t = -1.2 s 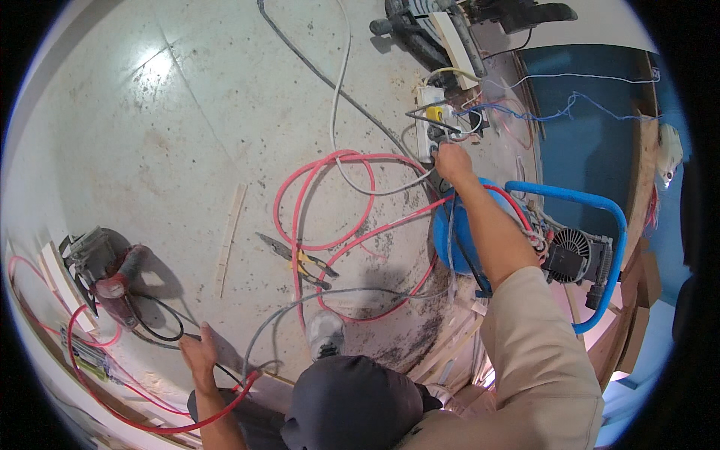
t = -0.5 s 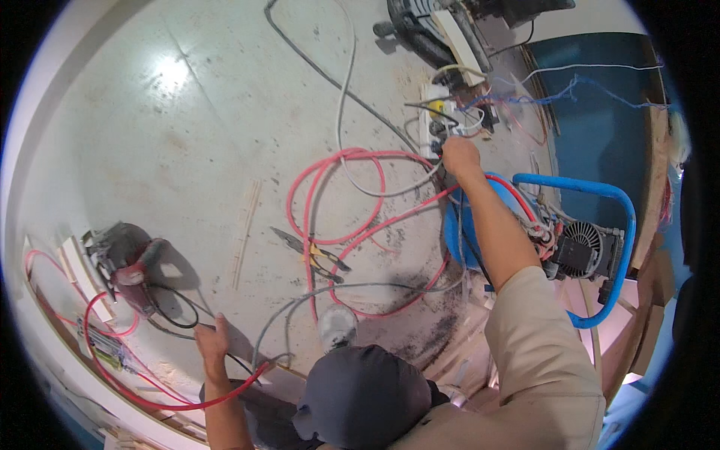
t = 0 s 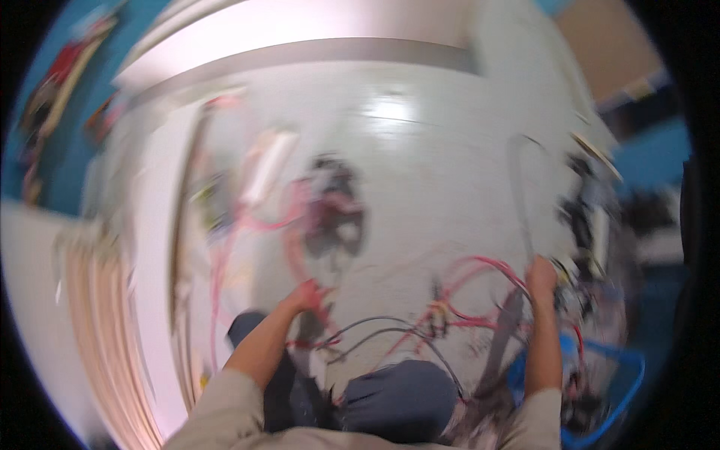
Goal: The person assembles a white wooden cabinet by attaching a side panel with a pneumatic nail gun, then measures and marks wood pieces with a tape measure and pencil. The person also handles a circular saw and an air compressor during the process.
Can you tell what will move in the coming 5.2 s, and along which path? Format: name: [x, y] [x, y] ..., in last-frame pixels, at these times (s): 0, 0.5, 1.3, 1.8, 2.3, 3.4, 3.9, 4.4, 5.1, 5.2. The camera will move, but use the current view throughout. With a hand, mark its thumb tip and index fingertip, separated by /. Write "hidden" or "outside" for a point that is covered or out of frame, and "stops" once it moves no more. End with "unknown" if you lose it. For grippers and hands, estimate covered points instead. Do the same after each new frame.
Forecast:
red air hose: [295, 261] [295, 261] [234, 355] [303, 178] [346, 95] [247, 314] stops
dark red circular saw: [330, 205] [330, 205] [330, 205] [330, 205] [330, 205] [321, 222] [247, 243] [183, 270] [150, 280] [150, 280]
long white board: [161, 242] [161, 242] [161, 242] [161, 242] [161, 242] [161, 242] [161, 242] [165, 300] [187, 302] [185, 299]
yellow-green pneumatic nail gun: [212, 202] [212, 202] [212, 202] [212, 202] [229, 173] [246, 152] stops
left hand: [326, 298]/[321, 290] [173, 381]/[172, 381] [255, 342]/[248, 318] [248, 293]/[237, 276] [270, 157]/[269, 147] [249, 416]/[248, 413] [179, 352]/[172, 348] stops
right hand: [531, 265]/[533, 266] [348, 193]/[343, 207] unknown

